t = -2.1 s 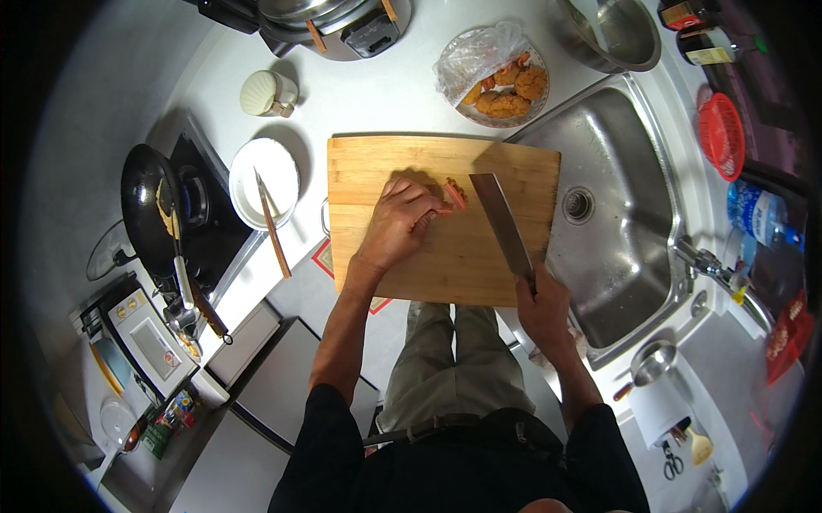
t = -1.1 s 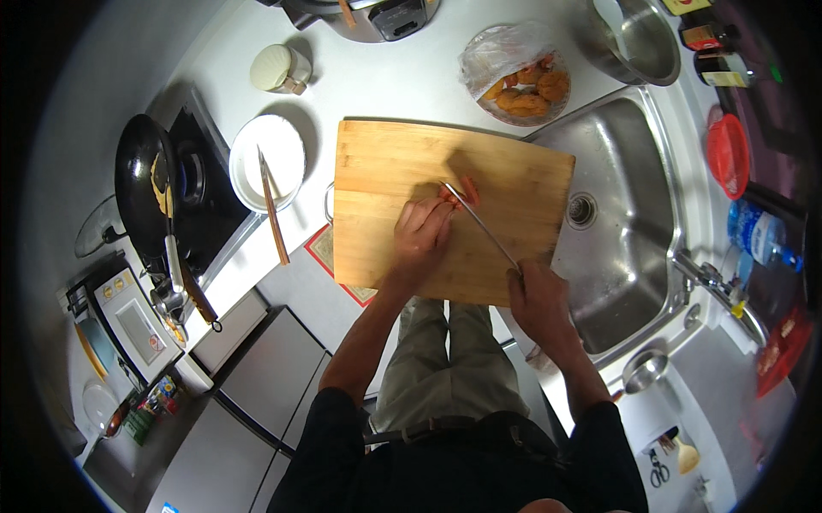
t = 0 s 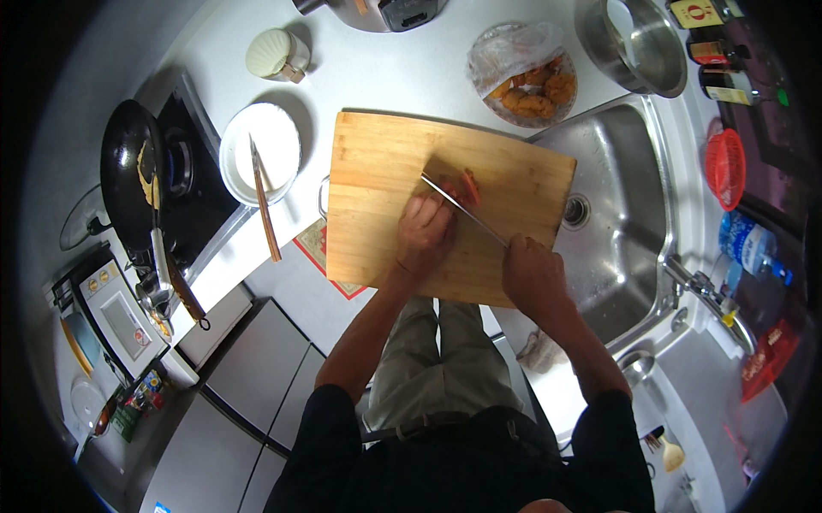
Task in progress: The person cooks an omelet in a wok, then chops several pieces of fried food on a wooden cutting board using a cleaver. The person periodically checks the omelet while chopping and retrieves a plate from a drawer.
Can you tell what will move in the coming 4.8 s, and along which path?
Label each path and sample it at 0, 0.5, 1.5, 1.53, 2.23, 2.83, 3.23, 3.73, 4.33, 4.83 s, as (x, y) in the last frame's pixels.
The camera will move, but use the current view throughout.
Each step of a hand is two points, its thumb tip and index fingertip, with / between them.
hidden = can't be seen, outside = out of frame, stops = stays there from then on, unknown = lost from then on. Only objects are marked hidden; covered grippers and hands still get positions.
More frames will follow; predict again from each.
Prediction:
steel cleaver: (467, 213) (506, 236) (501, 218) (499, 218) (476, 207) (519, 237) (536, 232) (535, 227) stops
left hand: (448, 212)/(455, 198) (445, 208)/(450, 193) (462, 199)/(467, 190) (462, 199)/(467, 189) (461, 198)/(471, 188) (475, 152)/(477, 135) (497, 70)/(500, 45) (483, 56)/(478, 45) (512, 110)/(514, 92) (500, 98)/(497, 101)
right hand: (510, 254)/(517, 252) (534, 282)/(540, 286) (522, 265)/(530, 270) (522, 265)/(530, 270) (508, 258)/(515, 260) (533, 290)/(538, 295) (545, 286)/(551, 295) (544, 280)/(551, 289) stops

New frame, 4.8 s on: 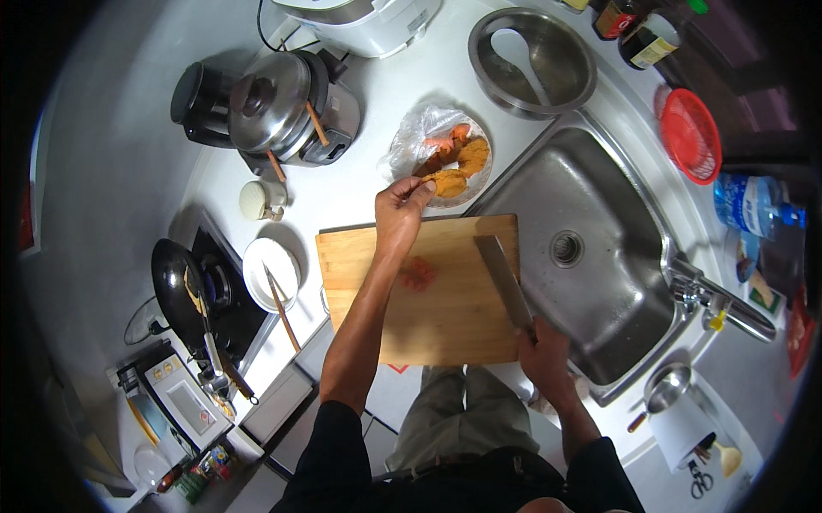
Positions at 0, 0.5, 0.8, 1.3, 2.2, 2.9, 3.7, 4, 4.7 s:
steel cleaver: (505, 282) (467, 299) (449, 307) (450, 300) (424, 311) (426, 297) (417, 310) (392, 290) (434, 308)
oblong breaded fried piece: (446, 183) (396, 297) (397, 294) (395, 292) (396, 295) (388, 290) (394, 290) (396, 294) (390, 288)
left hand: (428, 186)/(430, 187) (382, 296)/(387, 300) (384, 287)/(377, 296) (403, 306)/(398, 299) (405, 305)/(401, 293) (402, 304)/(398, 295) stops
right hand: (520, 331)/(531, 338) (491, 345)/(500, 344) (478, 344)/(486, 343) (475, 339)/(483, 338) (459, 348)/(466, 346) (455, 337)/(464, 338) (453, 352)/(458, 341) (432, 336)/(439, 327) (456, 345)/(464, 346)

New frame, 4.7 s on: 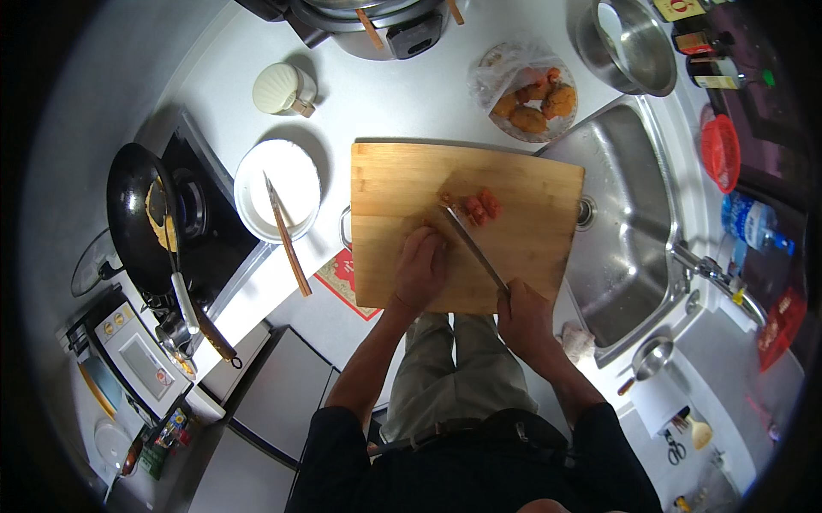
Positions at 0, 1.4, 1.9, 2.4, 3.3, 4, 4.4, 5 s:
steel cleaver: (477, 250) (461, 249) (469, 251) (462, 256) (503, 269) (514, 265) (488, 255) (466, 244)
oblong breaded fried piece: (430, 222) (436, 218) (441, 217) (443, 219) (447, 221) (448, 228) (450, 225) (451, 218)
left hand: (439, 245)/(441, 237) (435, 244)/(437, 234) (434, 247)/(440, 237) (434, 249)/(439, 237) (426, 246)/(440, 224) (434, 244)/(442, 216) (449, 245)/(445, 214) (451, 241)/(457, 228)
right hand: (500, 293)/(507, 295) (490, 287)/(494, 287) (493, 291)/(501, 293) (501, 294)/(508, 295) (522, 311)/(528, 315) (526, 309)/(532, 313) (504, 298)/(511, 302) (495, 288)/(503, 291)

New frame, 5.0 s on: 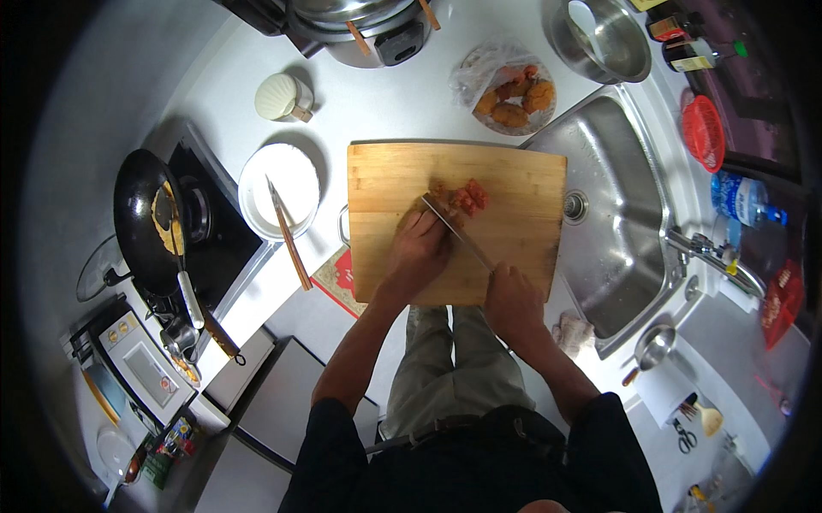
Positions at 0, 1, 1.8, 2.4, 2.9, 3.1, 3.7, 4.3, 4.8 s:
steel cleaver: (460, 235) (443, 220) (440, 217) (434, 218) (439, 226) (445, 235) (470, 238) stops
oblong breaded fried piece: (444, 212) (447, 211) (449, 208) (449, 209) (460, 200) (455, 208) stops
metal spatula with white handle: (177, 259) (177, 259) (177, 259) (177, 259) (177, 259) (177, 259) (177, 259) (183, 227) (148, 229)
left hand: (446, 234)/(451, 220) (441, 239)/(444, 226) (434, 243)/(438, 234) (434, 247)/(437, 240) (435, 251)/(436, 243) (421, 260)/(422, 245) (325, 309)/(319, 302) (245, 305)/(253, 297) (247, 297)/(250, 290)
right hand: (491, 277)/(499, 280) (477, 263)/(484, 266) (469, 268)/(476, 269) (468, 272)/(474, 272) (463, 276)/(470, 278) (489, 276)/(496, 266) (381, 292)/(381, 264) (215, 250)/(213, 223) (145, 219)/(144, 195)

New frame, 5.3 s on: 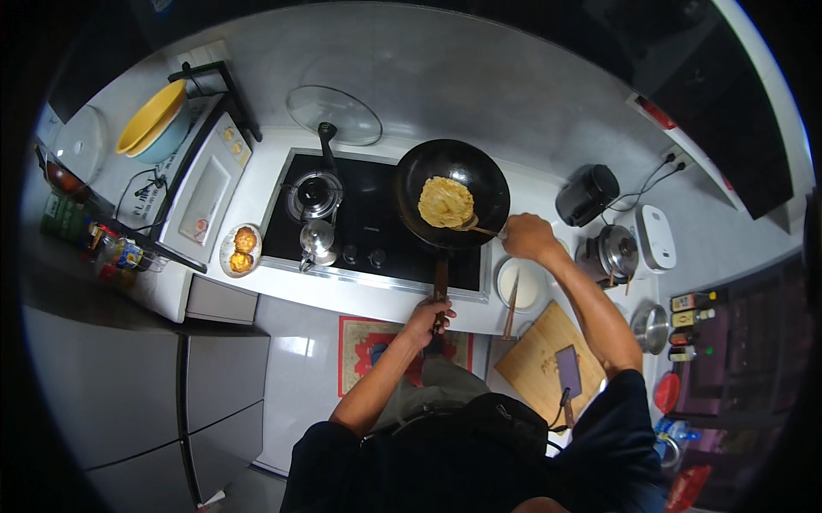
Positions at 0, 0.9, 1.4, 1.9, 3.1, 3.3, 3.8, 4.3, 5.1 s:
metal spatula with white handle: (487, 231) (486, 215) (480, 230) (467, 250) (476, 243) stops
yellow omelet: (446, 203) (453, 178) (438, 209) (449, 203) stops
black stove knob: (378, 258) (378, 258) (378, 258) (378, 258) (378, 258) (378, 258) (378, 258) (383, 277) (379, 260)
left hand: (448, 304)/(448, 303) (442, 307)/(445, 306) (441, 317)/(443, 318) (441, 316)/(443, 319) (386, 339)/(393, 334) (374, 352)/(381, 348) (352, 389)/(359, 384) (353, 403)/(361, 396) (376, 388)/(384, 381)
right hand: (514, 241)/(516, 236) (502, 266)/(505, 244) (503, 293)/(509, 269) (492, 301)/(494, 277) (421, 344)/(417, 327) (388, 373)/(382, 364) (394, 309)/(399, 301) (393, 278)/(418, 261) (435, 399)/(436, 391)

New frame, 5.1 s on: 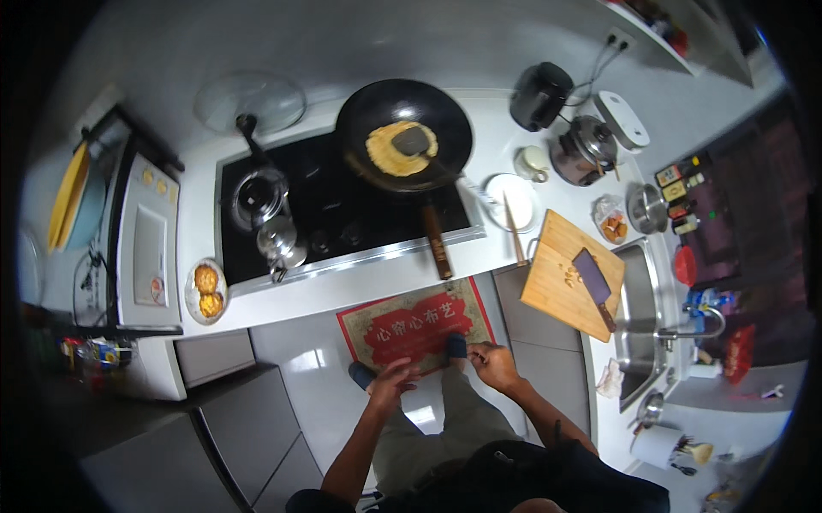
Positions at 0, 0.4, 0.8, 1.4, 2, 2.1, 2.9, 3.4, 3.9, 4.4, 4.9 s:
round breaded fried piece: (620, 231) (620, 231) (620, 231) (620, 231) (620, 231) (620, 225) (601, 223) (603, 228) stops
left hand: (409, 372)/(413, 361) (493, 357)/(494, 346) (512, 342)/(512, 334) (543, 310)/(543, 296) (609, 232)/(608, 220) (610, 231)/(610, 219) (592, 226)/(590, 219) (595, 224)/(594, 216) (599, 212)/(600, 205) (593, 200)/(592, 198) (608, 216)/(614, 212)
right hand: (475, 357)/(472, 348) (584, 321)/(591, 309) (593, 313)/(599, 293) (601, 319)/(603, 306) (592, 332)/(594, 319) stops

